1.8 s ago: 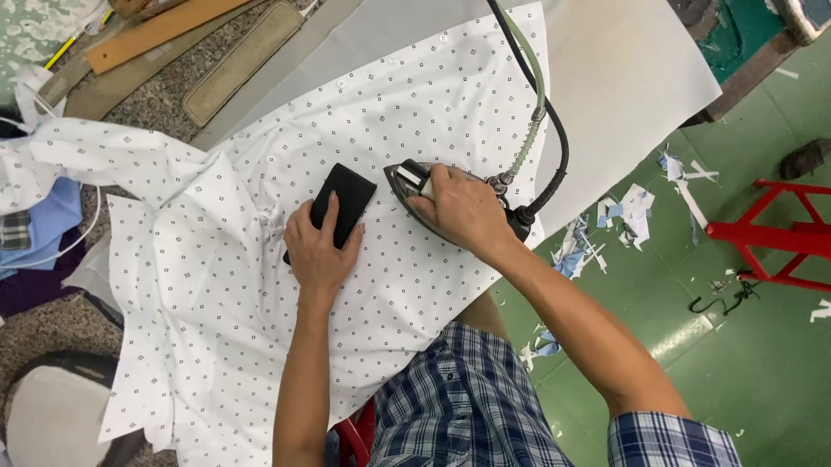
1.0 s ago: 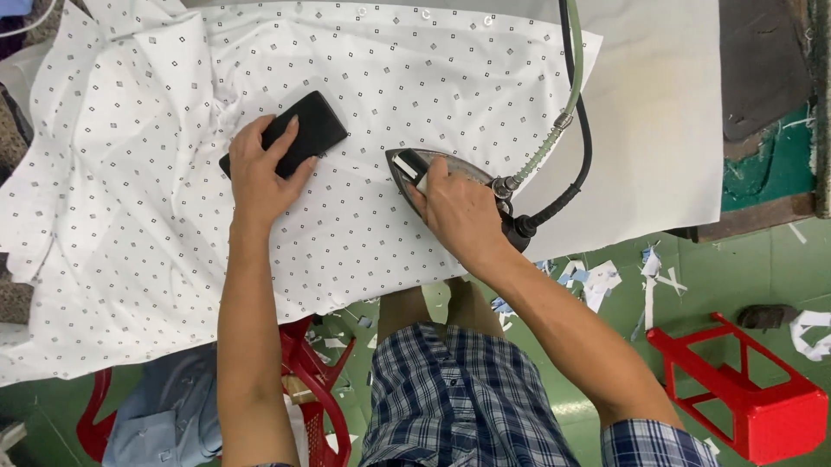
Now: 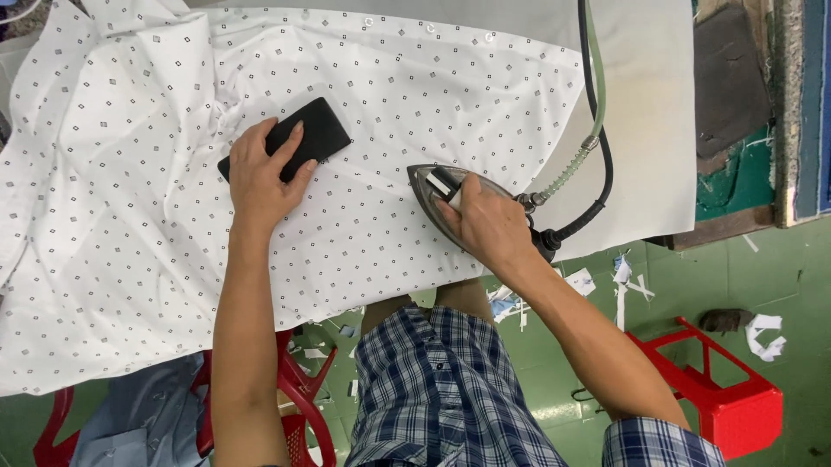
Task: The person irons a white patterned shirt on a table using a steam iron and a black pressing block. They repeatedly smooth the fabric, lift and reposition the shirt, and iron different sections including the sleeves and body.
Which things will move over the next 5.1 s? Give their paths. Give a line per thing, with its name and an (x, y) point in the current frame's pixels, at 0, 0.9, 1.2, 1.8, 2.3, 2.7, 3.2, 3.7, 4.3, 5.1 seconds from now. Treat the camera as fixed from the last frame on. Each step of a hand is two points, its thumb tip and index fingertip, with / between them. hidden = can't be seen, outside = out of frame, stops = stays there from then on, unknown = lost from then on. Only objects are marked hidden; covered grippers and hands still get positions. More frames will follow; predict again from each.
steam iron: (475, 213) (607, 186) (648, 153) (651, 154) (651, 154) (651, 154) (643, 156) (617, 204) (562, 207) (586, 128)
black pressing block: (288, 147) (471, 212) (376, 166) (520, 221) (421, 158) (498, 195) (485, 180) (399, 192) stops
left hand: (313, 160)/(302, 127) (473, 242)/(506, 220) (387, 196)/(410, 153) (515, 248)/(552, 222) (436, 186)/(454, 146) (499, 224)/(531, 196) (492, 210)/(519, 179) (419, 151)/(434, 126) (504, 48)/(518, 33) (567, 52)/(592, 14)
right hand: (440, 203)/(470, 202) (605, 162)/(642, 167) (646, 201)/(699, 167) (641, 189)/(700, 167) (628, 202)/(698, 161) (630, 201)/(701, 160) (651, 227)/(692, 165) (623, 185)/(645, 181) (565, 182)/(583, 178) (605, 83)/(616, 110)

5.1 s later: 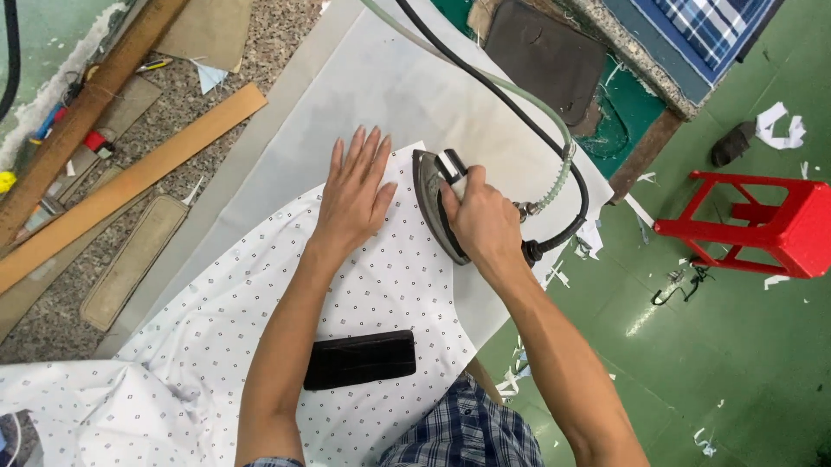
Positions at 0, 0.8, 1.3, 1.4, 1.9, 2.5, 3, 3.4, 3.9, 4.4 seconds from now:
steam iron: (460, 210) (444, 185) (437, 161) (435, 157) (433, 139) (561, 162) (545, 160) (563, 176) (549, 146) (582, 69)
black pressing block: (357, 359) (423, 304) (430, 285) (429, 284) (433, 279) (413, 127) (414, 77) stops
left hand: (396, 182)/(393, 139) (455, 304)/(439, 272) (454, 291)/(439, 260) (454, 292)/(440, 260) (455, 289)/(440, 257) (440, 119)/(405, 102) (400, 260)/(370, 250) (471, 342)/(462, 337) (503, 303)/(492, 297) (532, 256)/(521, 247)
right hand: (441, 187)/(469, 186) (424, 161)/(454, 161) (407, 137)/(443, 131) (409, 130)/(442, 126) (401, 120)/(430, 111) (549, 163)/(567, 149) (535, 167)/(548, 142) (556, 187)/(572, 156) (538, 151)/(556, 113) (584, 37)/(602, 10)

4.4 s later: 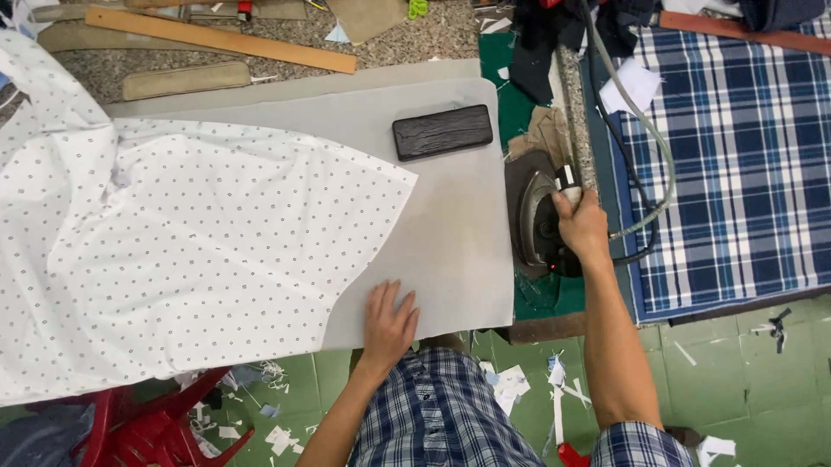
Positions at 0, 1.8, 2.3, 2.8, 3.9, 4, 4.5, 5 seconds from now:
steam iron: (551, 223) (549, 225) (549, 225) (549, 225) (549, 225) (549, 225) (547, 225) (418, 221)
black pressing block: (443, 132) hidden hidden hidden (434, 138) (437, 134) (303, 230) (393, 267)
white patterned shirt: (156, 246) (223, 57) (259, 164) (258, 166) (188, 149) stops
left hand: (416, 308)/(414, 294) outside outside (228, 291)/(227, 256) (456, 159)/(459, 118) (443, 148)/(462, 113) (326, 229)/(291, 211) (313, 280)/(288, 257)
right hand: (555, 194)/(582, 194) (548, 154)/(544, 104) (439, 253)/(425, 241) (252, 263)/(251, 238) (503, 261)/(511, 245) (536, 254)/(567, 229) (552, 208)/(567, 186) (406, 237)/(407, 190)

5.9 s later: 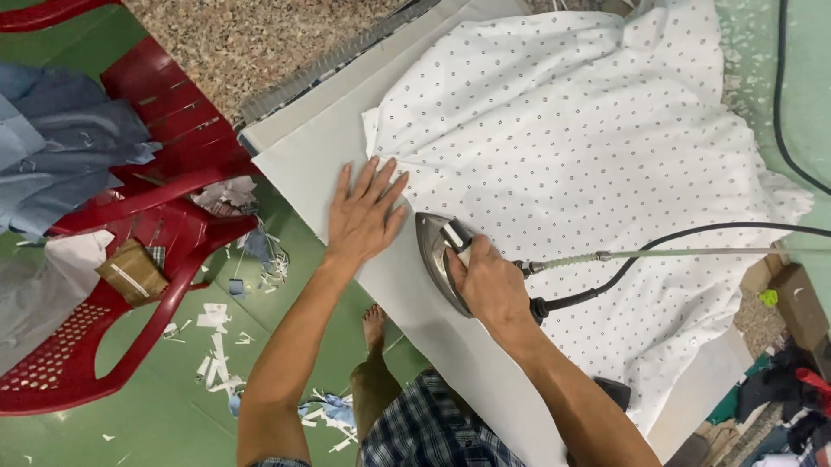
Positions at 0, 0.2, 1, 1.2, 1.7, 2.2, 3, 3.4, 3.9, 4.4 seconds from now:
steam iron: (462, 267) (450, 246) (492, 322) (490, 317) (470, 273) (453, 250) (465, 275) (438, 238) (435, 235) (431, 229)
black pressing block: (608, 397) (608, 397) (608, 397) (608, 397) (608, 397) (608, 397) (566, 407) (493, 313) stops
left hand: (405, 206)/(409, 174) (400, 206)/(397, 173) (425, 267)/(416, 233) (421, 236)/(416, 201) (402, 215)/(404, 187) (520, 394)/(505, 405) (580, 422)/(577, 411) (504, 346)/(520, 330) (512, 365)/(532, 332) (509, 367)/(533, 336)
right hand: (451, 255)/(477, 251) (435, 230)/(464, 227) (483, 313)/(502, 308) (483, 309)/(501, 307) (458, 259)/(481, 259) (441, 232)/(464, 222) (454, 261)/(475, 255) (423, 218)/(447, 218) (421, 214)/(441, 210) (413, 208)/(440, 204)

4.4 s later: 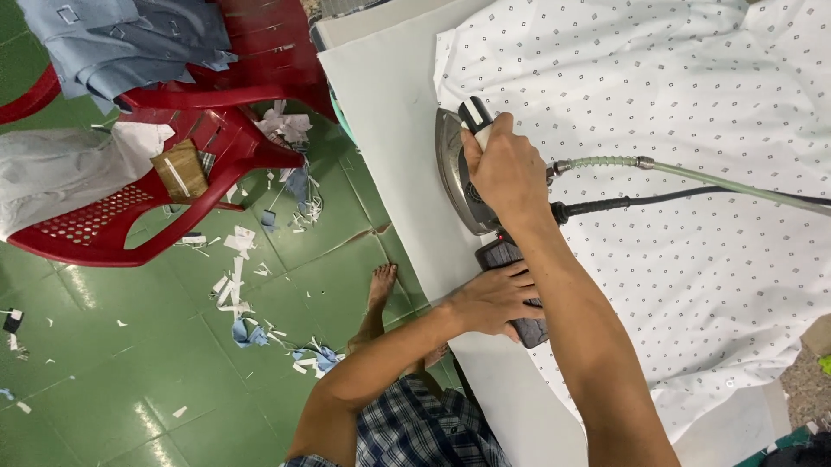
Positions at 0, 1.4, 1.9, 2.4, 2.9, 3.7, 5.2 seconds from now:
steam iron: (478, 171) (521, 271) (549, 350) (582, 409) (567, 396) (576, 392) (594, 396)
black pressing block: (517, 292) (466, 177) (466, 177) (466, 177) (474, 170) (487, 158) (519, 180)
left hand: (520, 343)/(555, 317) (494, 334)/(489, 333) outside/(607, 446) outside/(598, 440) outside/(607, 444) (488, 207)/(506, 169) (514, 208)/(546, 186)
right hand: (467, 134)/(495, 141) (499, 265)/(518, 250) (542, 344)/(556, 341) (573, 410)/(588, 405) (560, 395)/(577, 389) (551, 396)/(575, 391) (587, 384)/(603, 387)

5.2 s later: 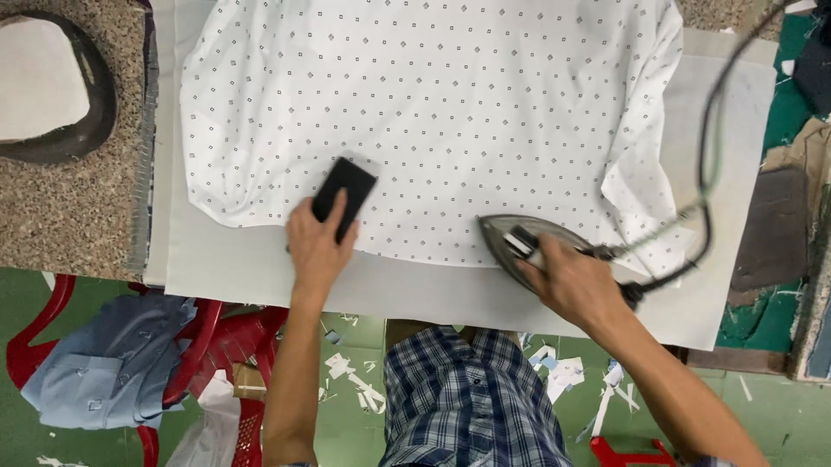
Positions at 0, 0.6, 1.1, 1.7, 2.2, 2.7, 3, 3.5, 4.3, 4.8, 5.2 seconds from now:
steam iron: (548, 257) (465, 223) (585, 263) (820, 259) (809, 241) stops
black pressing block: (334, 205) (311, 213) (456, 230) (568, 259) (408, 263) (424, 298) (502, 299) (569, 302) stops
white patterned shirt: (435, 104) (435, 104) (435, 104) (435, 104) (435, 104) (463, 98) (455, 76) (480, 115) stops
left hand: (354, 222)/(345, 192) (331, 230)/(324, 201) (459, 256)/(480, 230) (573, 285)/(593, 257) (432, 276)/(416, 251) (448, 303)/(419, 284) (528, 307)/(502, 281) (606, 333)/(577, 311) (686, 358)/(659, 354) (599, 439)/(577, 423) (529, 401)/(515, 386)
right hand: (519, 268)/(539, 249) (424, 197)/(450, 207) (576, 238)/(594, 254) outside (731, 262)/(787, 235) (640, 197)/(656, 200) (596, 175)/(599, 143) (634, 301)/(639, 271) (763, 262)/(731, 241) (683, 350)/(654, 331) (606, 351)/(590, 325)

